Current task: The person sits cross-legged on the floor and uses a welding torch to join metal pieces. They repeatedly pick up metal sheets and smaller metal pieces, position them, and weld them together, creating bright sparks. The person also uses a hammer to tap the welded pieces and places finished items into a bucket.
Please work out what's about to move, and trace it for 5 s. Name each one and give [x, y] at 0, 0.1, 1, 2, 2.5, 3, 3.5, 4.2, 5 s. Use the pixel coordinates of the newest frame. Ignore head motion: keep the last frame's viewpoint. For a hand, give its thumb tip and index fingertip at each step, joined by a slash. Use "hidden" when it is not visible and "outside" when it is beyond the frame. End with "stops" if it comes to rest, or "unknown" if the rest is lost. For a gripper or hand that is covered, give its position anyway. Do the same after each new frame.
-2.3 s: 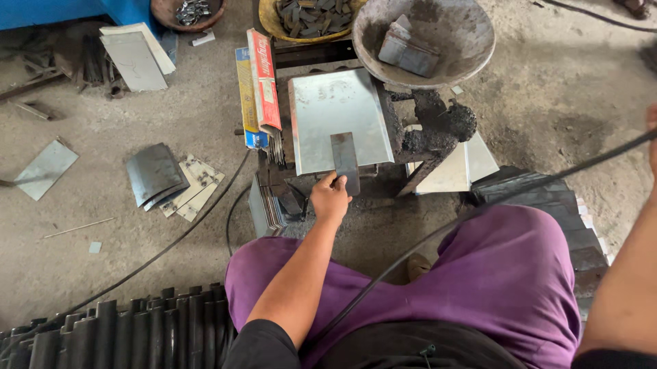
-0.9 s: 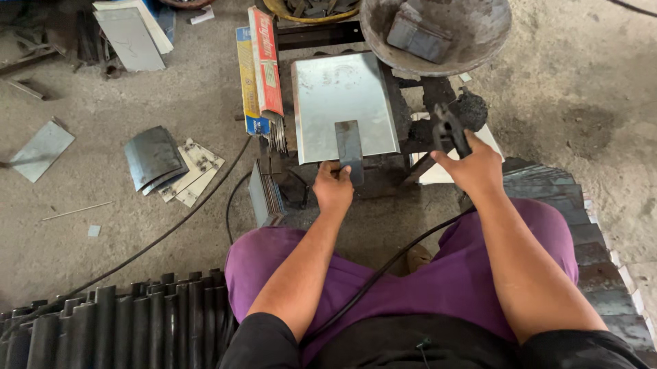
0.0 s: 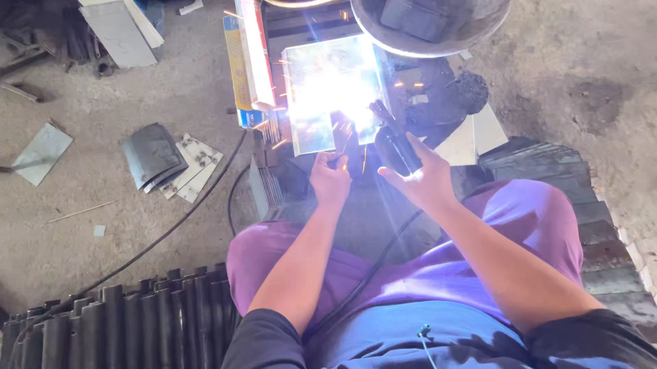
dark flat metal strip: [344, 141] [345, 138] [345, 138] [342, 134] [344, 139] [353, 130] stops
black welding electrode holder with cable: [394, 140] [395, 139] [397, 138] [392, 137] [427, 117] [367, 168] [334, 184] [331, 175] [333, 174]
left hand: [345, 156]/[335, 156] [347, 156]/[336, 157] [344, 156]/[335, 156] [341, 152]/[332, 153] [342, 155]/[333, 155] [352, 177]/[345, 181] [348, 172]/[357, 174] [359, 152]/[360, 158] [360, 168]/[359, 175]
right hand: [382, 174]/[410, 134] [381, 170]/[412, 130] [384, 167]/[401, 135] [380, 168]/[397, 137] [429, 145]/[425, 114] [374, 220]/[363, 191] [340, 228]/[329, 201] [336, 217]/[324, 189] [339, 219]/[328, 187]

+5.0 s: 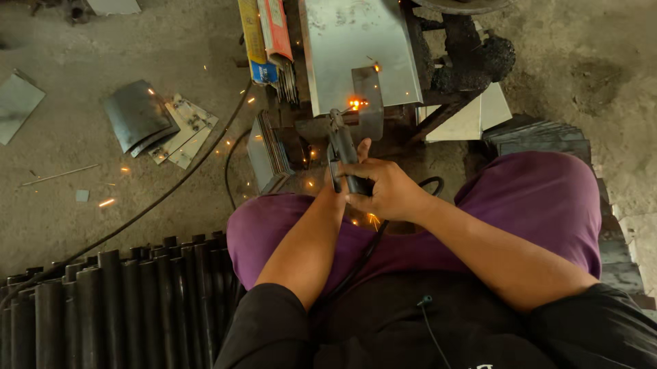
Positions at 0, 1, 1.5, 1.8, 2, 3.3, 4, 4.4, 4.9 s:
black welding electrode holder with cable: [344, 153] [342, 150] [344, 150] [363, 119] [471, 75] [417, 127] [415, 129] [417, 126] [411, 129]
left hand: [365, 147]/[363, 155] [367, 153]/[362, 165] [369, 149]/[361, 164] [370, 151]/[353, 163] [371, 145]/[351, 157] [365, 147]/[344, 154] [365, 147]/[348, 149] [365, 178]/[345, 174] [364, 188]/[346, 178]
right hand: [349, 200]/[338, 166] [348, 197]/[336, 180] [348, 196]/[337, 171] [365, 174]/[372, 139] [456, 125]/[489, 83] [421, 150]/[425, 127] [419, 147]/[421, 125] [420, 141]/[422, 121] [417, 148]/[415, 128]

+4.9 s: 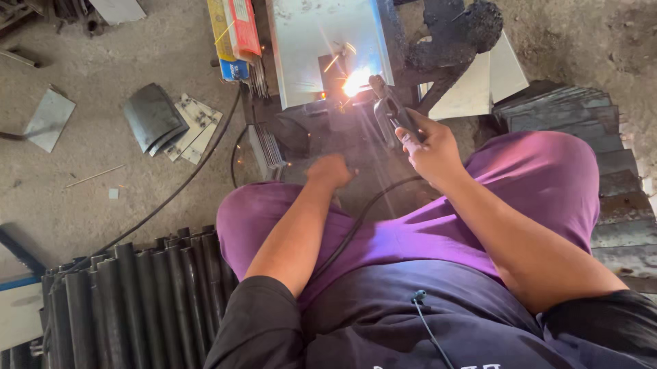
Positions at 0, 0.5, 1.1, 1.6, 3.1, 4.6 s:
black welding electrode holder with cable: [392, 112] [397, 110] [391, 110] [401, 83] [395, 94] [419, 70]
left hand: [357, 173]/[341, 164] [357, 170]/[341, 163] [366, 169]/[349, 169] [376, 185]/[361, 161] [379, 182]/[362, 159] [384, 184]/[366, 163]
right hand: [399, 132]/[398, 111] [402, 130]/[401, 112] [397, 132]/[398, 111] [410, 105]/[412, 81] [402, 114]/[399, 97] [419, 106]/[422, 67]

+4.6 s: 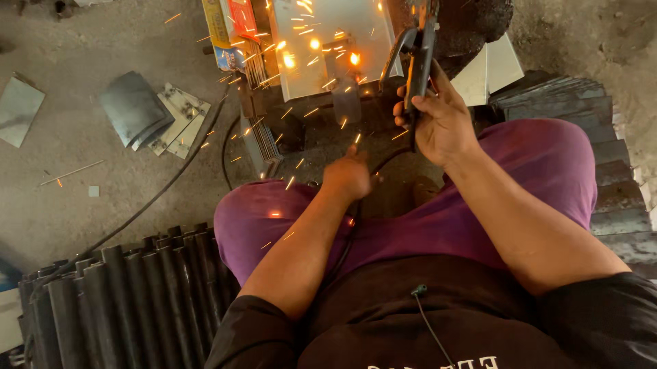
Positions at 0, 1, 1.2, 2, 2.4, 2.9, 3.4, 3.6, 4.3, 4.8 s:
black welding electrode holder with cable: [418, 62] [329, 103] [332, 101] [332, 96] [332, 101] [325, 110] [338, 110] [340, 111] [343, 115] [345, 116]
left hand: [383, 179]/[363, 158] [397, 196]/[391, 168] [404, 190]/[400, 163] [383, 187]/[386, 164] [392, 187]/[384, 165] [387, 185]/[385, 159] [385, 175]/[393, 159] [389, 174]/[395, 162] [389, 176]/[389, 158] [390, 182]/[386, 159]
right hand: [418, 99]/[421, 59] [334, 145]/[325, 127] [337, 141]/[329, 127] [337, 140]/[331, 124] [336, 141]/[330, 127] [335, 158]/[326, 141] [344, 153]/[337, 138] [344, 153]/[339, 142] [357, 135]/[345, 135] [357, 128]/[344, 134]

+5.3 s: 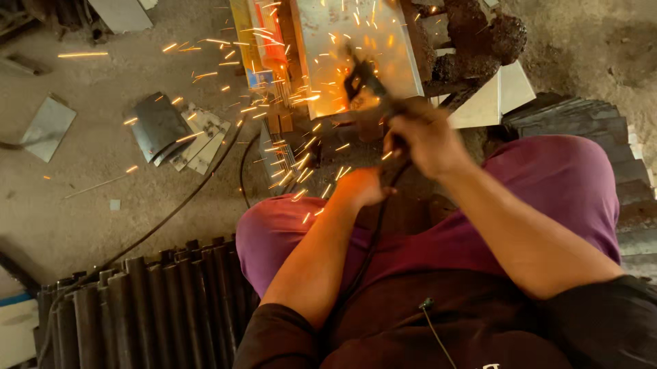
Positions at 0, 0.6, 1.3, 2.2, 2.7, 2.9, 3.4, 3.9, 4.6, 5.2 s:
shiny metal sheet with folded edges: [356, 54] [356, 54] [356, 54] [356, 54] [356, 54] [356, 54] [356, 54] [356, 54] [356, 54] [323, 71]
dark flat metal strip: [368, 109] [368, 109] [368, 109] [368, 109] [368, 109] [368, 109] [368, 109] [368, 109] [368, 109] [327, 122]
black welding electrode holder with cable: [371, 87] [517, 97] [480, 136] [484, 130] [490, 118] [493, 107] [487, 119] [490, 115] [500, 122] [540, 116]
long grey welding rod: hidden hidden hidden [361, 214] [404, 175] [415, 139] [424, 148] [412, 139] [465, 61] [462, 46]
left hand: [394, 194]/[381, 167] [277, 121]/[271, 131] [261, 128]/[256, 130] [374, 174]/[374, 178] [416, 159]/[420, 149] [409, 160]/[409, 142] [407, 168]/[421, 145] [388, 166]/[395, 150] [345, 130]/[332, 127] [320, 151]/[334, 152]
right hand: [393, 120]/[382, 113] [536, 118]/[499, 95] [474, 147]/[494, 122] [472, 146]/[495, 116] [486, 131]/[500, 114] [484, 127]/[498, 111] [478, 137]/[483, 142] [480, 139]/[486, 119] [510, 119]/[494, 116] [532, 124]/[536, 109]

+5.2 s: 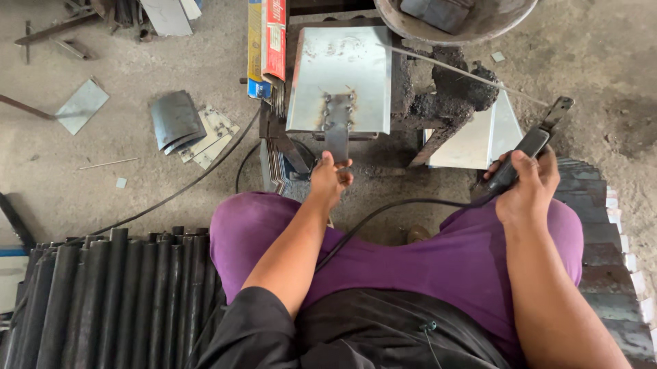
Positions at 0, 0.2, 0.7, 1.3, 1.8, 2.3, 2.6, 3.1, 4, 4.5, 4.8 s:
shiny metal sheet with folded edges: [341, 80] [353, 91] [357, 87] [359, 79] stops
dark flat metal strip: [337, 127] [327, 134] [312, 117] stops
black welding electrode holder with cable: [528, 149] [521, 147] [465, 180] [410, 212] [407, 204] [410, 201] [414, 199] [535, 40] [515, 14] [497, 27] [500, 19]
long grey welding rod: [464, 74] [436, 87] [402, 121] [361, 164] [356, 151] [361, 155] [362, 152] [403, 28] [403, 27] [417, 25] [406, 29]
left hand: [326, 153]/[339, 157] [308, 153]/[321, 163] [286, 130]/[295, 146] [216, 144]/[221, 154] [222, 140]/[228, 149] [223, 137]/[225, 145] [224, 137]/[226, 145] [278, 138]/[281, 142] [286, 139]/[291, 141] [282, 145]/[284, 140] [278, 141]/[279, 140]
right hand: [517, 154]/[525, 142] [493, 164]/[520, 142] [439, 202]/[474, 162] [419, 227]/[417, 192] [413, 216]/[418, 185] [413, 211]/[419, 185] [414, 208]/[420, 183] [516, 65]/[533, 42] [501, 37]/[519, 3] [488, 39]/[508, 19] [492, 43]/[509, 16]

